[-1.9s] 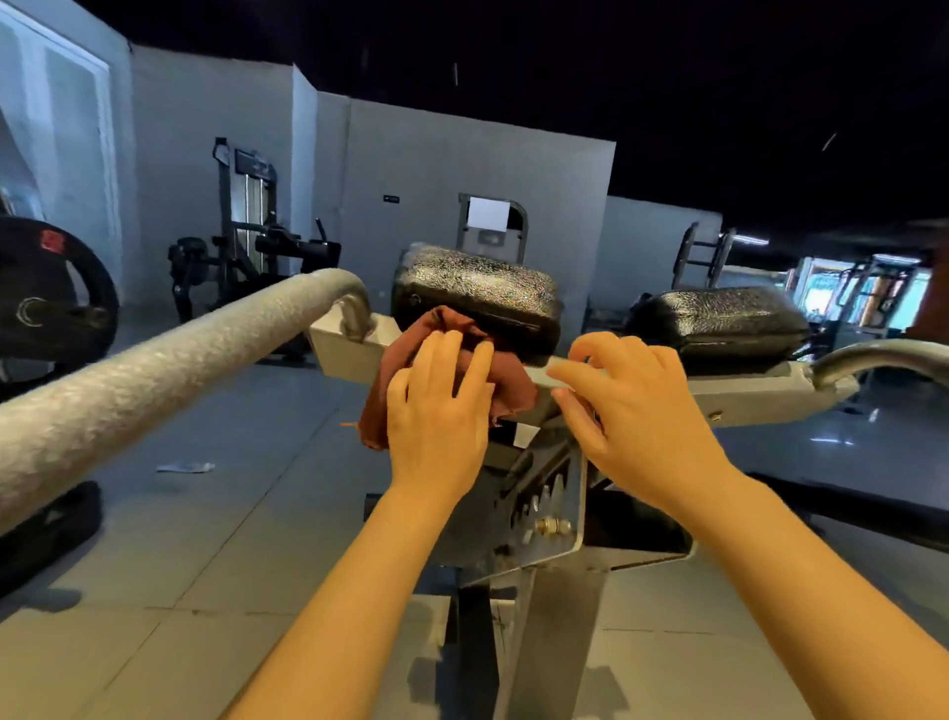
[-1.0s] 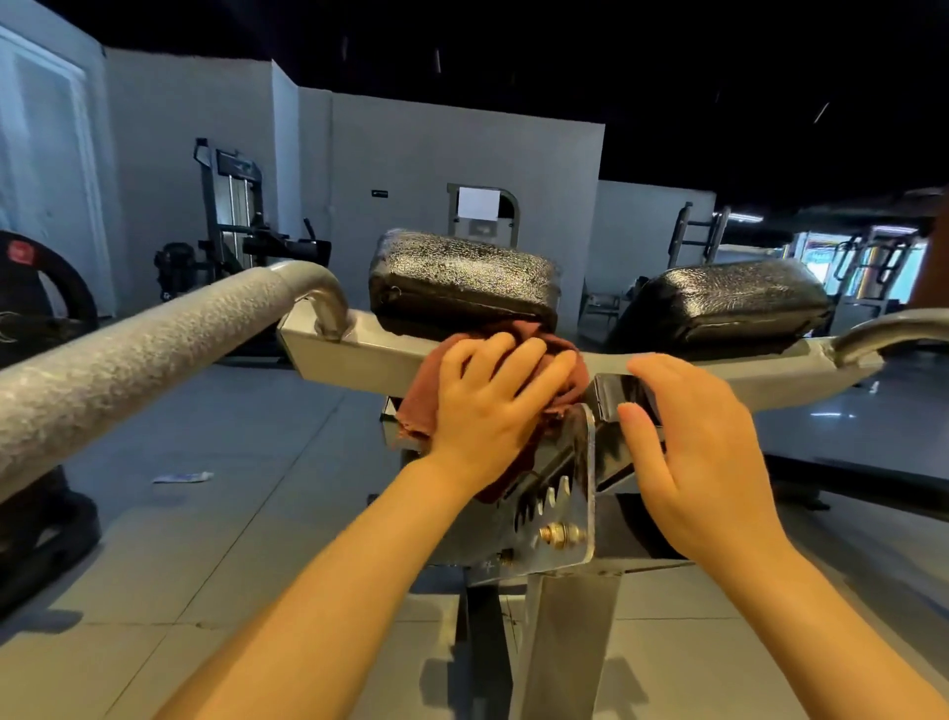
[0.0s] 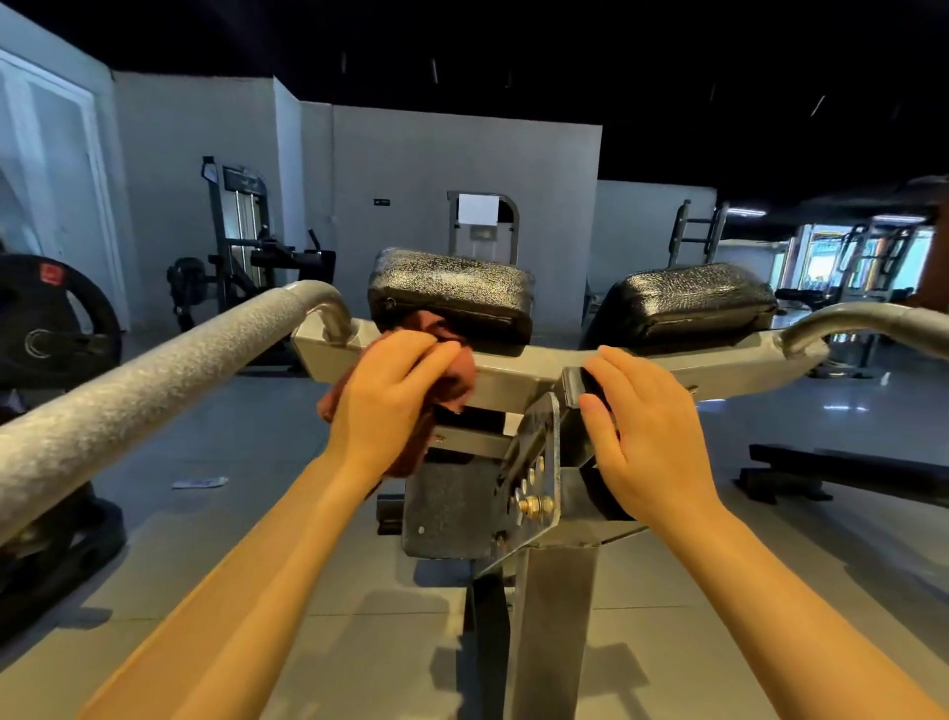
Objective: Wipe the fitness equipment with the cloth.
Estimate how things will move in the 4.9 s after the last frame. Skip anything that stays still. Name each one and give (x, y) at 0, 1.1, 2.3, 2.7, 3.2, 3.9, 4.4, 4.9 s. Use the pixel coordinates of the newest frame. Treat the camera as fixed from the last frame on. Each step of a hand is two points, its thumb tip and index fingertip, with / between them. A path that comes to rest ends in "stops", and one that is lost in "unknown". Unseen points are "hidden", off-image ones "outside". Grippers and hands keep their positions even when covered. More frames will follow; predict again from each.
reddish-brown cloth: (412, 383) (466, 311) (486, 339) (468, 392) (408, 238) (512, 307) (466, 302) (478, 294)
left hand: (436, 364)/(444, 344) (510, 279)/(509, 274) (475, 283)/(488, 270) (474, 284)/(506, 266) (441, 304)/(444, 268) (546, 296)/(525, 265) (449, 268)/(439, 251) (486, 297)/(465, 256)
right hand: (585, 391)/(580, 361) (581, 395)/(577, 364) (586, 383)/(588, 336) (527, 275)/(511, 271) (419, 172)/(412, 189) (562, 385)/(562, 360) (566, 383)/(569, 371) (576, 408)/(573, 364)

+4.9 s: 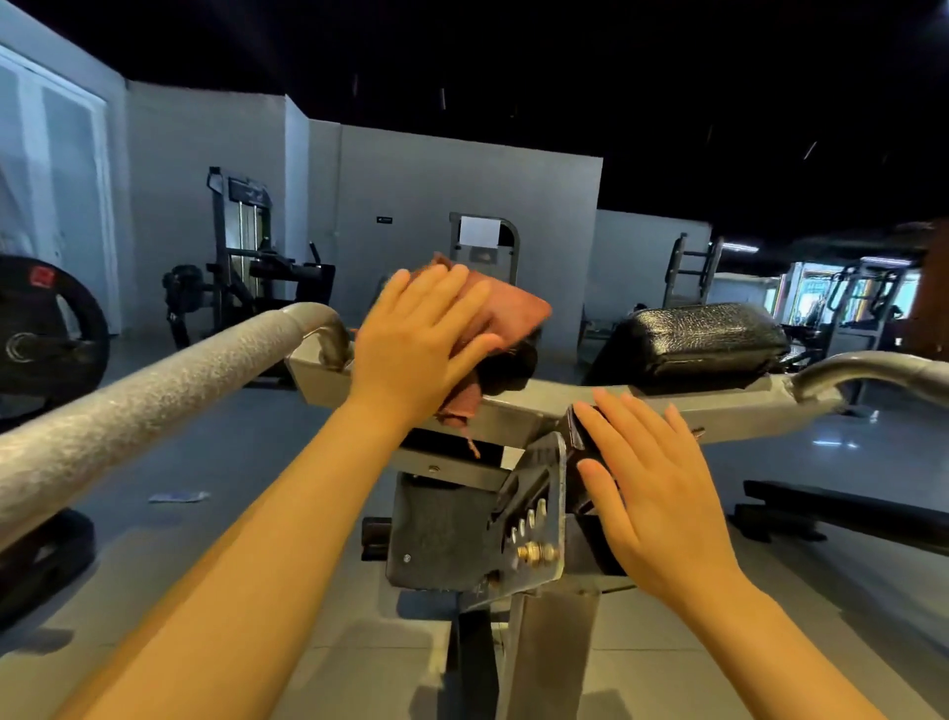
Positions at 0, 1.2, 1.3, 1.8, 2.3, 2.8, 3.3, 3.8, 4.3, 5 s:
reddish-brown cloth: (483, 324) (509, 340) (511, 352) (543, 613) hidden hidden hidden hidden hidden hidden
left hand: (492, 328)/(471, 284) (528, 339)/(519, 308) (525, 363)/(521, 329) (526, 622)/(518, 474) unknown
right hand: (584, 451)/(579, 402) (587, 450)/(579, 399) (584, 453)/(577, 403) (591, 521)/(569, 433) unknown

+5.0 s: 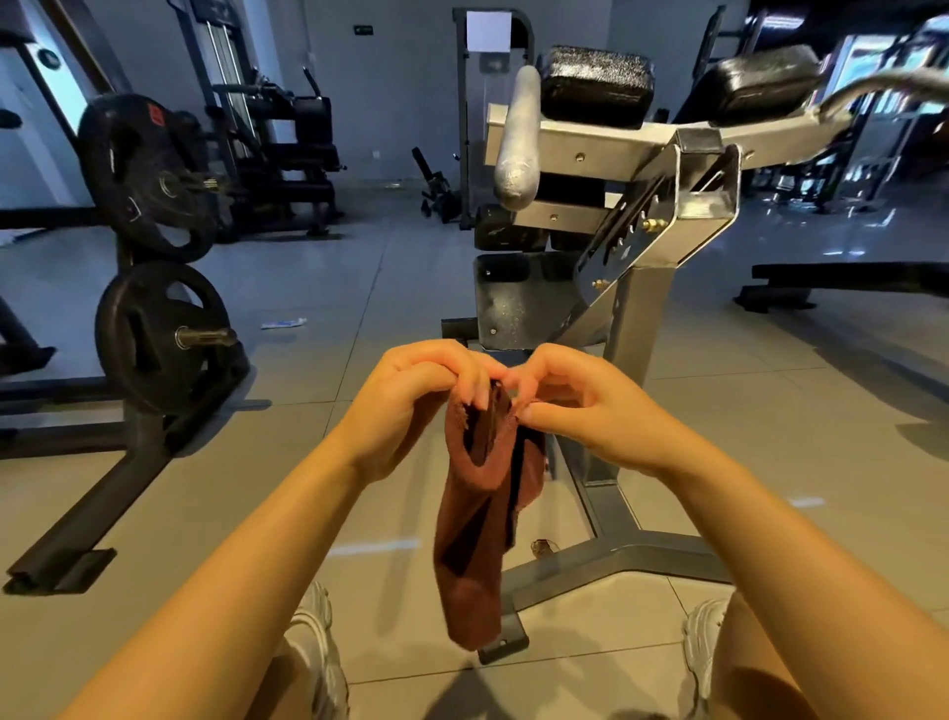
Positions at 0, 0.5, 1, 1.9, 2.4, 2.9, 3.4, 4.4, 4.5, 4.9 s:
reddish-brown cloth: (483, 505) (485, 468) (531, 454) (531, 457) (509, 493) (555, 467) (517, 485) (553, 368) (548, 264) (498, 223)
left hand: (462, 380)/(477, 409) (450, 372)/(483, 383) (467, 435)/(424, 426) (439, 350)/(459, 344) (522, 353)/(481, 308) (462, 448)/(469, 460) (465, 365)/(476, 362) (486, 286)/(454, 271) (469, 115)/(450, 88) (499, 101)/(490, 72)
right hand: (516, 414)/(518, 407) (498, 385)/(498, 388) (533, 355)/(530, 346) (588, 378)/(605, 377) (499, 348)/(501, 357) (599, 336)/(589, 354) (559, 385)/(545, 392) (600, 228)/(576, 233) (613, 86)/(599, 66) (460, 130)/(449, 114)

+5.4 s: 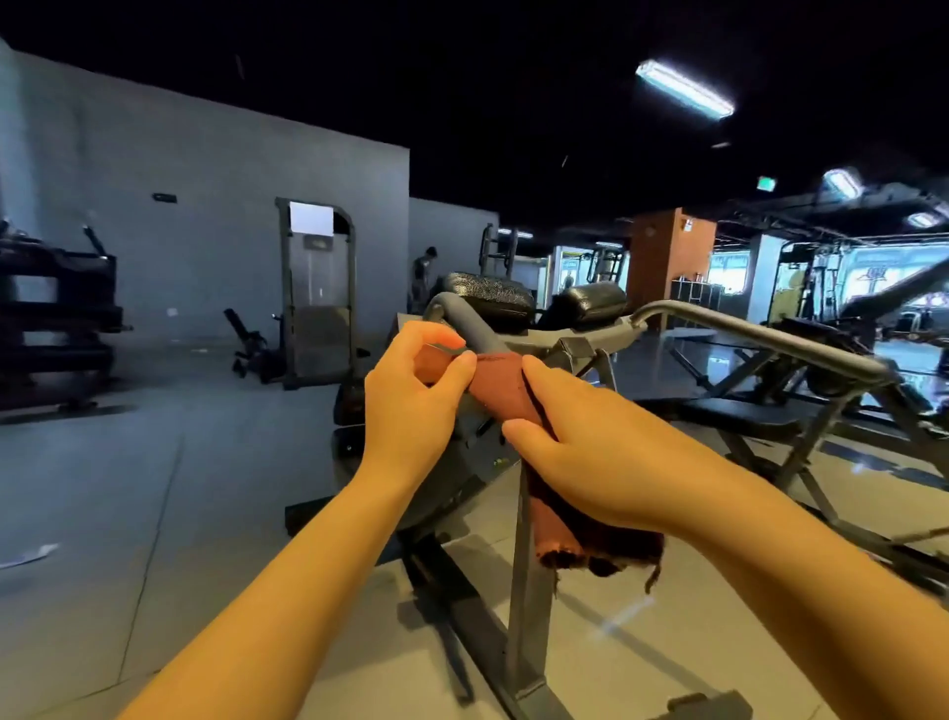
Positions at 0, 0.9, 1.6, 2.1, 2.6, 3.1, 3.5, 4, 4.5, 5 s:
reddish-brown cloth: (541, 453) (460, 329) (477, 346) (456, 322) (531, 387) (462, 346) (449, 319) (521, 391) (460, 333) (484, 348)
left hand: (470, 350)/(470, 341) (417, 341)/(413, 305) (416, 342)/(416, 314) (412, 352)/(409, 312) (411, 348)/(408, 315) (412, 345)/(408, 316) (411, 350)/(406, 316) (412, 350)/(408, 324) (413, 352)/(408, 326) (412, 353)/(407, 332)
right hand: (491, 415)/(496, 382) (432, 325)/(412, 279) (454, 370)/(501, 318) (444, 335)/(443, 295) (538, 434)/(525, 348) (443, 337)/(491, 309) (445, 331)/(448, 295) (529, 426)/(515, 351) (456, 338)/(470, 290) (498, 371)/(475, 316)

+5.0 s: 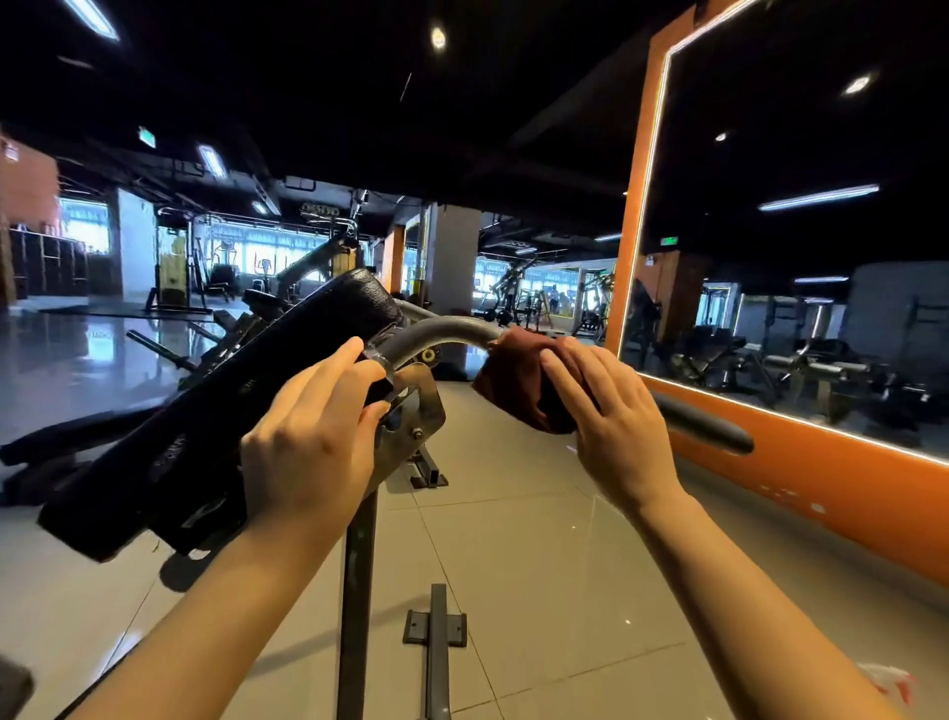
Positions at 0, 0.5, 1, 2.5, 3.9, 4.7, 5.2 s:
reddish-brown cloth: (534, 380) (643, 412) (405, 358) outside outside (380, 678) (346, 498)
left hand: (371, 419)/(367, 384) (378, 414)/(372, 379) (380, 435)/(353, 362) outside (438, 675)/(436, 672) (330, 627)/(330, 617) (258, 474)/(268, 446)
right hand: (579, 399)/(553, 346) (644, 434)/(640, 370) (416, 378)/(391, 313) (496, 672)/(490, 647) (513, 642)/(499, 612) (423, 621)/(416, 580) (377, 427)/(379, 382)

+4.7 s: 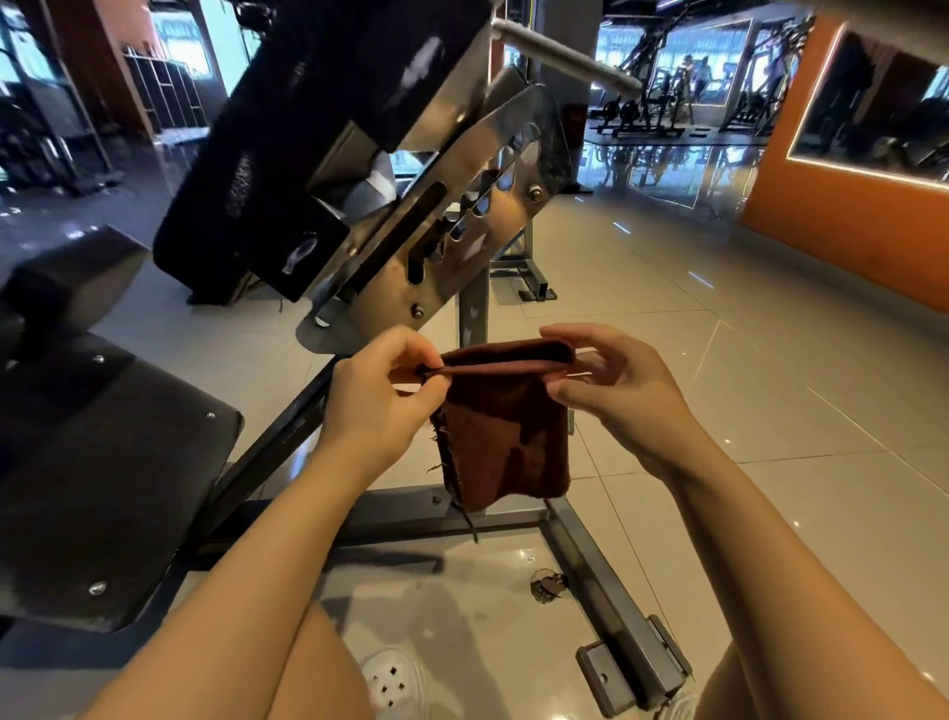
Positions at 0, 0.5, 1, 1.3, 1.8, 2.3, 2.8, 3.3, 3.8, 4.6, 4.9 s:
reddish-brown cloth: (501, 423) (450, 153) (392, 145) (405, 61) (391, 61) (385, 101) (315, 199) (289, 299) (312, 280) (289, 287) (315, 264)
left hand: (446, 374)/(445, 361) (322, 122)/(322, 57) (202, 171)/(203, 130) (184, 229)/(159, 163) (220, 259)/(165, 178) (201, 258)/(159, 183) (210, 274)/(183, 198) (206, 305)/(202, 245) (191, 312)/(178, 239) (205, 318)/(195, 246) (195, 314)/(197, 245)
right hand: (546, 379)/(538, 336) (493, 9)/outside (359, 183)/(301, 76) (347, 120)/outside (282, 162)/outside (257, 134)/(377, 8) (294, 243)/(314, 174) (283, 346)/(261, 294) (292, 310)/(298, 234) (282, 334)/(274, 251) (282, 297)/(309, 249)

